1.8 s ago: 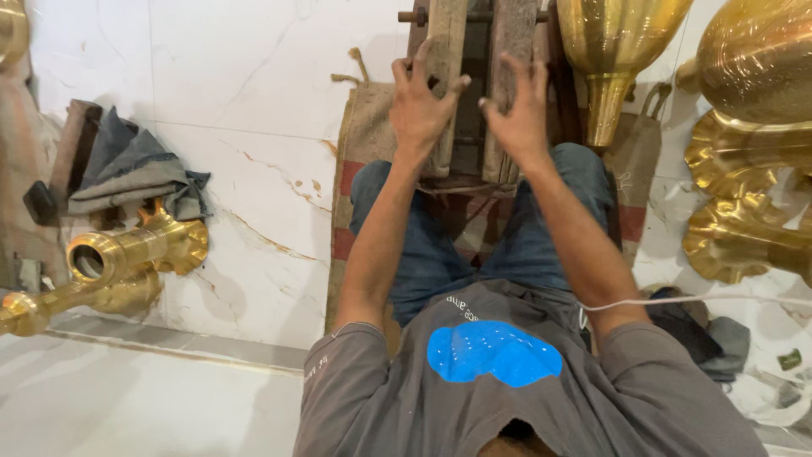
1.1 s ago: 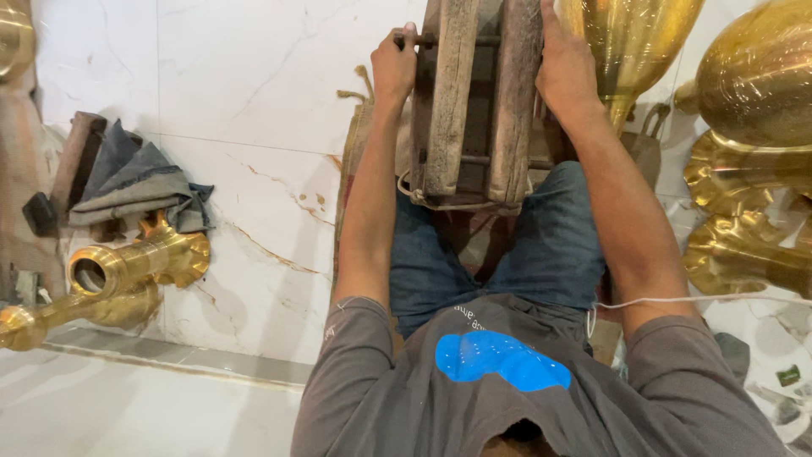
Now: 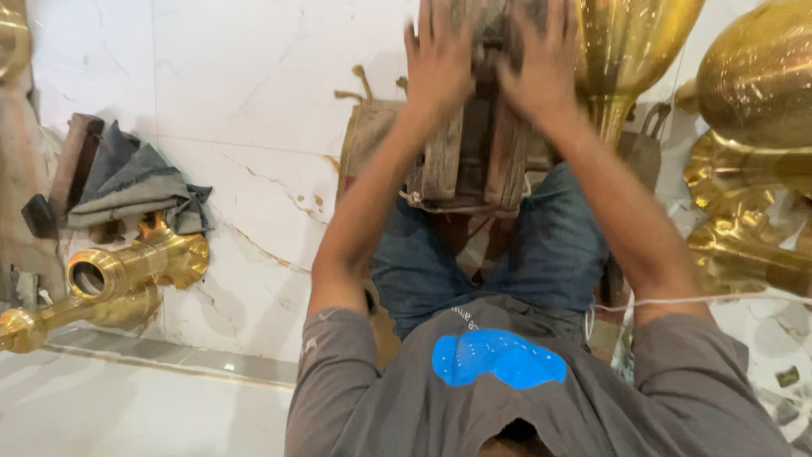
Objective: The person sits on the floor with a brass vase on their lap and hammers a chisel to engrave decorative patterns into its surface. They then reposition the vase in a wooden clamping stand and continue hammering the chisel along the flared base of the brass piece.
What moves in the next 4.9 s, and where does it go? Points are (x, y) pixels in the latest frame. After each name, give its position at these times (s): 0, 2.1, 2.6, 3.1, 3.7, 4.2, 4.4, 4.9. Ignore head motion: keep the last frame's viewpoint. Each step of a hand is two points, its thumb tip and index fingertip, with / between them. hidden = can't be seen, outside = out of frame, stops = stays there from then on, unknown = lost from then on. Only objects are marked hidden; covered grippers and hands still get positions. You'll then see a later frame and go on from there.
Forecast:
brass vase neck with fluted rim: (755, 258) (635, 63) (560, 78) (496, 90) (480, 124) (480, 165) stops
small metal chisel: hidden hidden hidden hidden hidden (352, 185) (325, 129) (406, 219)
thin rope loop: (447, 211) (459, 227) (469, 225) (446, 214) (408, 240) (379, 223) (401, 194) (401, 194)
left hand: (462, 61)/(481, 19) (409, 218)/(414, 203) (448, 208)/(458, 182) (446, 147)/(442, 125) (403, 204)/(411, 168) (367, 203)/(367, 161) (339, 133)/(326, 105) (411, 209)/(408, 194)

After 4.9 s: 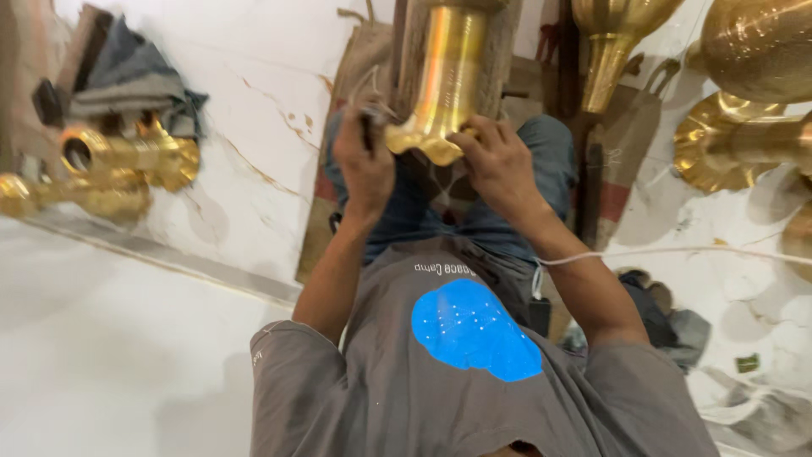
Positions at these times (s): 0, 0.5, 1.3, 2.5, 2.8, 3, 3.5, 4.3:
brass vase neck with fluted rim: (447, 74) (441, 97) (454, 82) (451, 98) stops
small metal chisel: (372, 124) (290, 132) (399, 121) (522, 84) (524, 85) (519, 83) (516, 84) (443, 60)
long wooden mallet stick: (590, 190) (590, 190) (590, 190) (616, 169) (588, 134) (576, 125) (613, 117) outside
left hand: (378, 115)/(376, 98) (299, 137)/(293, 125) (407, 119)/(412, 109) (501, 93)/(540, 74) (499, 98)/(526, 84) (502, 99)/(531, 78) (497, 97)/(514, 80) (465, 74)/(452, 56)
right hand: (466, 161)/(452, 137) (455, 160)/(451, 125) (472, 187)/(467, 162) (569, 203)/(624, 171) (569, 172)/(622, 136) (568, 175)/(620, 128) (571, 167)/(624, 121) (582, 36)/outside

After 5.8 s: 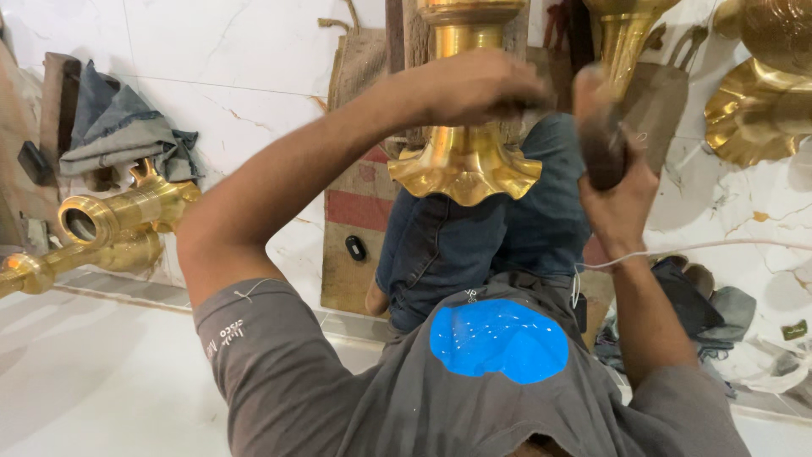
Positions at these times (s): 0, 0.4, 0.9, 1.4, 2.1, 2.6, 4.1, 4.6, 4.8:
small metal chisel: (527, 104) (499, 68) (528, 101) (528, 132) (533, 94) (505, 76) (517, 67) (542, 93) (540, 91)
long wooden mallet stick: (599, 129) (606, 56) (669, 100) (615, 157) (569, 90) (678, 79) (645, 75) (664, 114) (668, 114)
left hand: (516, 110)/(544, 90) (499, 95)/(507, 45) (506, 119)/(543, 92) (498, 142)/(534, 128) (509, 117)/(548, 90) (500, 99)/(520, 64) (509, 96)/(526, 47) (524, 112)/(550, 91) (522, 111)/(540, 89)
right hand: (589, 166)/(628, 133) (624, 116)/(647, 52) (613, 152)/(637, 125) (597, 173)/(623, 164) (584, 148)/(622, 81) (634, 124)/(676, 67) (589, 114)/(648, 52) (596, 158)/(652, 114) (596, 164)/(650, 117)

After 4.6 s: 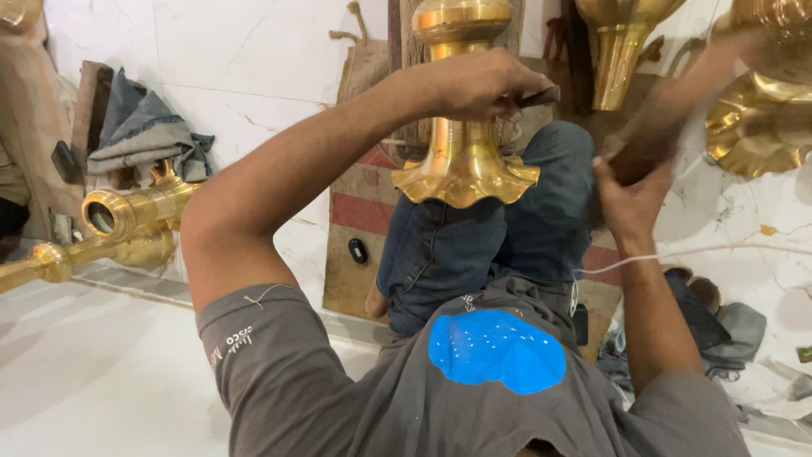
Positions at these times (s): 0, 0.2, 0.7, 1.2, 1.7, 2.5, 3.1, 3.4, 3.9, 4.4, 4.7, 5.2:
small metal chisel: (535, 98) (534, 96) (527, 96) (457, 82) (449, 85) (529, 108) (498, 78) (515, 98) (523, 137) (521, 96) (531, 111) (491, 88)
long wooden mallet stick: (660, 121) (663, 120) (587, 119) (538, 45) (587, 19) (673, 114) (600, 54) (661, 100) (626, 178) (568, 135) (679, 157) (586, 72)
left hand: (518, 116)/(544, 97) (516, 115)/(534, 94) (511, 111)/(536, 90) (474, 97)/(469, 69) (474, 98)/(458, 79) (510, 121)/(530, 104) (495, 105)/(508, 50) (499, 118)/(526, 83) (497, 146)/(528, 137) (503, 119)/(536, 94) (508, 126)/(543, 105) (490, 111)/(503, 72)
right hand: (594, 164)/(647, 120) (594, 170)/(645, 123) (592, 162)/(638, 115) (624, 72)/(582, 9) (641, 40)/(600, 9) (608, 163)/(655, 111) (595, 101)/(619, 32) (611, 135)/(630, 97) (593, 183)/(627, 177) (575, 190)/(599, 132) (600, 168)/(649, 135) (628, 109)/(649, 50)

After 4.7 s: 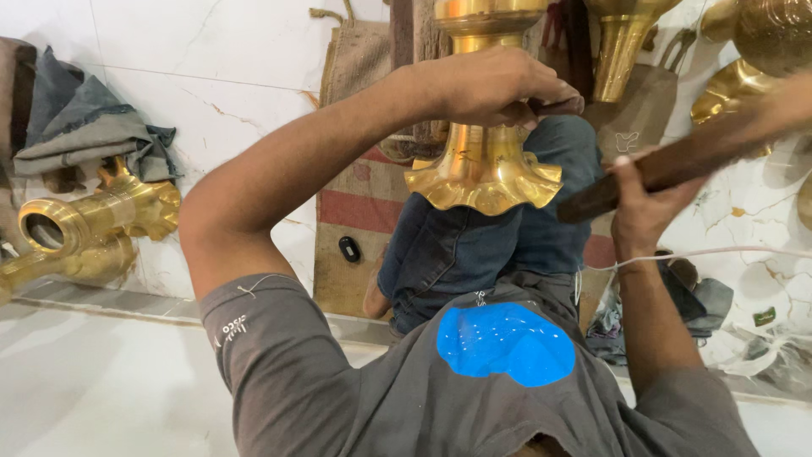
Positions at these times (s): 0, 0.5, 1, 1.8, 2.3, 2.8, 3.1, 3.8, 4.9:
small metal chisel: (558, 107) (518, 82) (483, 76) (406, 100) (559, 96) (560, 98) (560, 103) (467, 89) (552, 103)
long wooden mallet stick: (691, 152) (616, 67) (587, 58) (615, 120) (631, 95) (632, 124) (679, 135) (543, 27) (613, 116)
left hand: (531, 122)/(572, 102) (515, 107)/(535, 66) (483, 90)/(480, 63) (446, 102)/(426, 75) (533, 110)/(571, 88) (537, 115)/(560, 96) (535, 121)/(567, 101) (497, 100)/(481, 84) (532, 122)/(557, 98)
right hand: (611, 161)/(663, 130) (657, 107)/(687, 47) (682, 103)/(627, 37) (574, 161)/(612, 108) (604, 148)/(672, 88) (603, 171)/(653, 135) (602, 166)/(651, 133) (655, 67)/(623, 7) (617, 158)/(676, 107)

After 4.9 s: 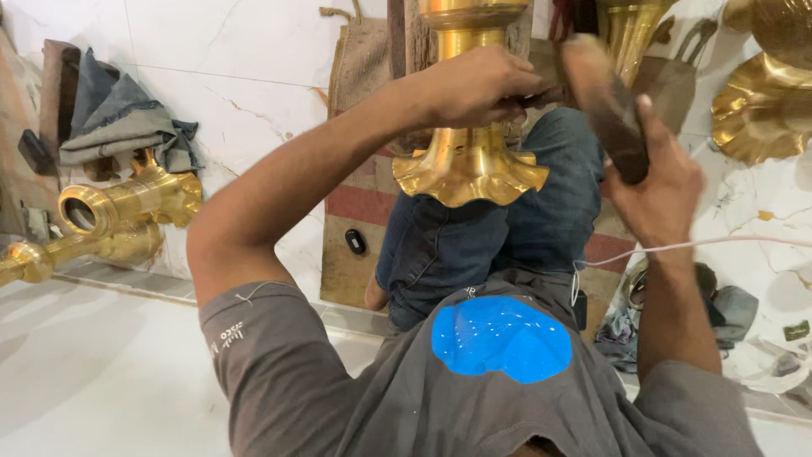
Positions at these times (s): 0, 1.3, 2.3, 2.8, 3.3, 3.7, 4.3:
brass vase neck with fluted rim: (469, 127) (469, 127) (469, 127) (469, 127) (469, 127) (474, 107) (468, 120)
small metal chisel: (539, 98) (533, 136) (535, 106) (503, 75) (470, 77) (395, 103) (523, 58)
long wooden mallet stick: (606, 112) (671, 168) (708, 148) (683, 62) (554, 57) (606, 157) (605, 34)
left hand: (520, 117)/(544, 93) (501, 144)/(538, 132) (508, 122)/(549, 97) (498, 102)/(510, 65) (479, 93)/(475, 68) (402, 103)/(395, 88) (511, 93)/(536, 42)
right hand: (612, 155)/(669, 101) (600, 171)/(633, 159) (633, 157)/(674, 139) (650, 119)/(678, 40) (657, 137)/(598, 46) (545, 210)/(571, 159) (598, 100)/(662, 29)

